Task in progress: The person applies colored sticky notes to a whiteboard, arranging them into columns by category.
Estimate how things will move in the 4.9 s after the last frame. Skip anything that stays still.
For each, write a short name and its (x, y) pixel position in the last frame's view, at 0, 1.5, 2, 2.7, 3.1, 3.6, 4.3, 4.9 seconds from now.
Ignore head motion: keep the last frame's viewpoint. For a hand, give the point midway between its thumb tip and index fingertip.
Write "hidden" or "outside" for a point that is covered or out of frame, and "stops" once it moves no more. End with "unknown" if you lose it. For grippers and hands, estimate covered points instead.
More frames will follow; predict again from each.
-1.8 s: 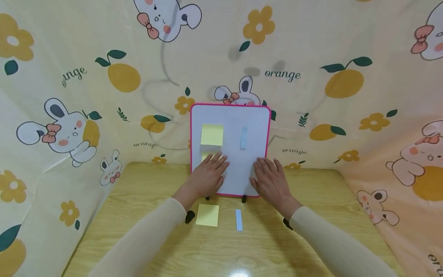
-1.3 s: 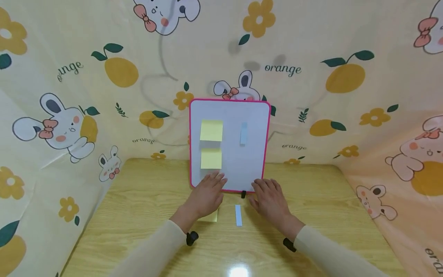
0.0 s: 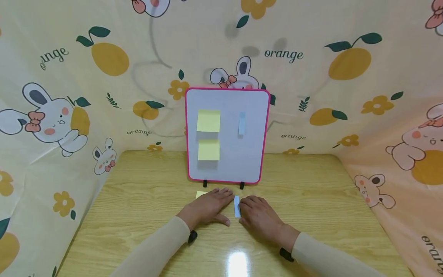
right hand: (244, 213) (242, 211) (244, 211) (243, 206) (243, 201) stops

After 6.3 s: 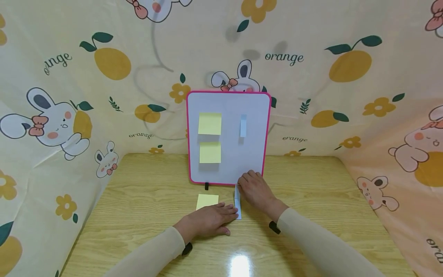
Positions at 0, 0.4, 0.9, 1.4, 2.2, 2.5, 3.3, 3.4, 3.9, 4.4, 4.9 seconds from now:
narrow light blue sticky note: (237, 196) (237, 195) (239, 181) (239, 164) (240, 150) stops
right hand: (244, 185) (244, 183) (245, 179) (246, 163) (247, 151) stops

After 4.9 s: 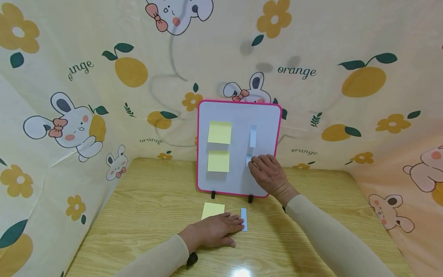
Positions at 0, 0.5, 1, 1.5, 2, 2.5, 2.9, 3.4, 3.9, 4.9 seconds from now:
right hand: (255, 163) (255, 164) (253, 171) (253, 176) stops

